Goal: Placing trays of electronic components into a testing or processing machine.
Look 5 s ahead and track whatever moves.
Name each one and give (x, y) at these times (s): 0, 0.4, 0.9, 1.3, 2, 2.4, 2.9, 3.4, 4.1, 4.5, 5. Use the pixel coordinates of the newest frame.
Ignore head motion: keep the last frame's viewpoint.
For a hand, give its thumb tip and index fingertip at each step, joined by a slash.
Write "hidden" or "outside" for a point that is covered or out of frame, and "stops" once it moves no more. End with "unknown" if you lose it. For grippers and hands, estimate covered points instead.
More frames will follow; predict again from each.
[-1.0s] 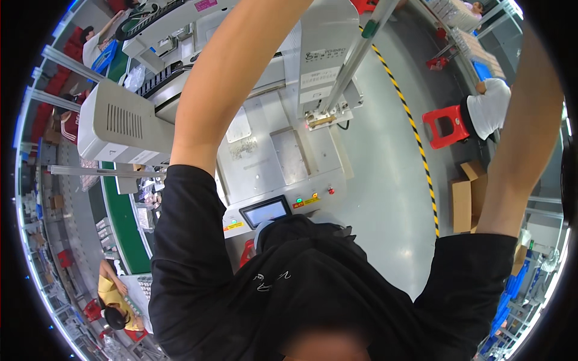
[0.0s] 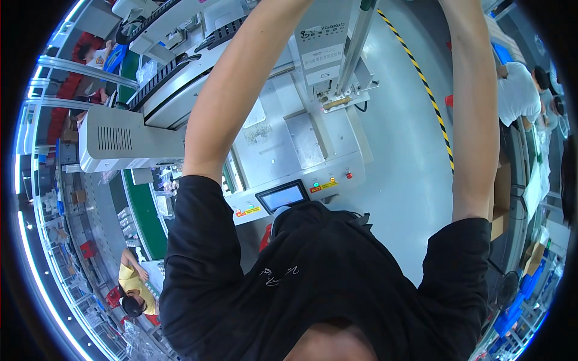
short metal strip: hidden hidden hidden hidden hidden hidden (187, 246) (187, 246) (189, 239) (188, 232) (190, 245)
left hand: outside outside outside outside outside (188, 170)/(186, 164) (225, 269)/(228, 266) (223, 278)/(227, 278) (222, 288)/(223, 289) (208, 297)/(208, 304) (211, 293)/(208, 307)
right hand: outside outside outside outside outside (371, 63)/(361, 70) (234, 232)/(235, 227) (210, 240)/(211, 237) (194, 236)/(186, 229) (191, 229)/(187, 224) (204, 278)/(198, 275)

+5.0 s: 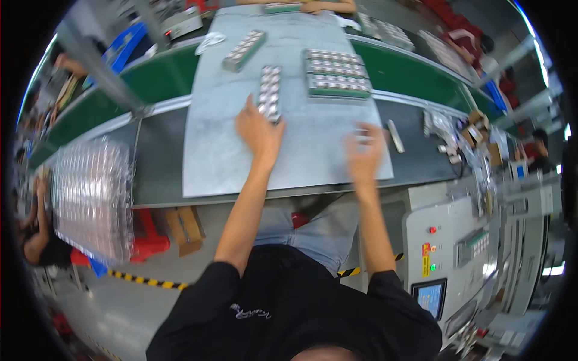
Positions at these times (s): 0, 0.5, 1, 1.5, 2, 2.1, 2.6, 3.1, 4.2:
green-sided tray of white components: (269, 92) (274, 116) (392, 209) (473, 319) (480, 310) (481, 310) (484, 301) stops
green-sided tray of white components: (472, 246) (472, 246) (472, 246) (472, 246) (472, 246) (472, 246) (472, 246) (472, 246) (472, 273)
left hand: (280, 119)/(251, 97) (238, 143)/(228, 127) (237, 131)/(234, 123) (233, 128)/(230, 121) (238, 130)/(228, 126) (235, 130)/(227, 126) (230, 127)/(226, 121) (231, 131)/(229, 125) (235, 137)/(233, 134)
right hand: (350, 137)/(360, 127) (275, 140)/(301, 120) (384, 228)/(378, 225) (450, 326)/(445, 342) (459, 319)/(463, 337) (461, 318)/(464, 335) (421, 332)/(413, 335) (426, 328)/(421, 335) (458, 282)/(458, 287)

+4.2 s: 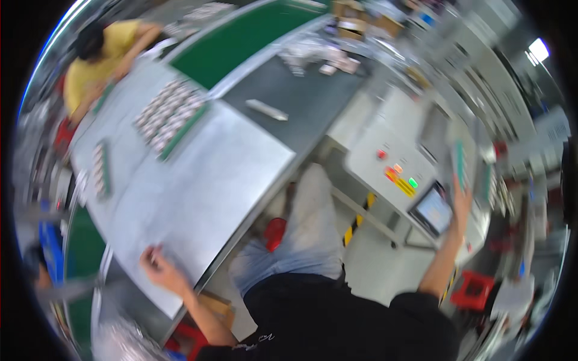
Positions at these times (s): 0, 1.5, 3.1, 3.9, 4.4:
green-sided tray of white components: (461, 165) (84, 250) stops
green-sided tray of white components: (101, 169) (101, 169) (278, 206) (443, 134) (442, 132)
left hand: (155, 249)/(153, 245) (85, 196)/(75, 212) (148, 243)/(146, 235) stops
right hand: (454, 176)/(458, 176) (185, 232)/(175, 219) (280, 226)/(271, 205) (435, 136)/(450, 141) (431, 156)/(458, 134)

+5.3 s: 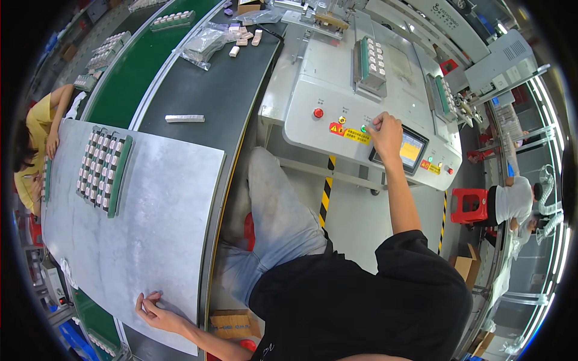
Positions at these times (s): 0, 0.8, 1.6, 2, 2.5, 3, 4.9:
left hand: (143, 299)/(141, 292) (141, 293)/(143, 290) (145, 268)/(146, 261) (155, 260)/(158, 253) (154, 266)/(157, 260) (155, 266)/(158, 259) unknown
right hand: (369, 130)/(377, 124) (289, 200)/(298, 187) (282, 215)/(300, 192) (292, 220)/(311, 196) (295, 225)/(313, 200) unknown

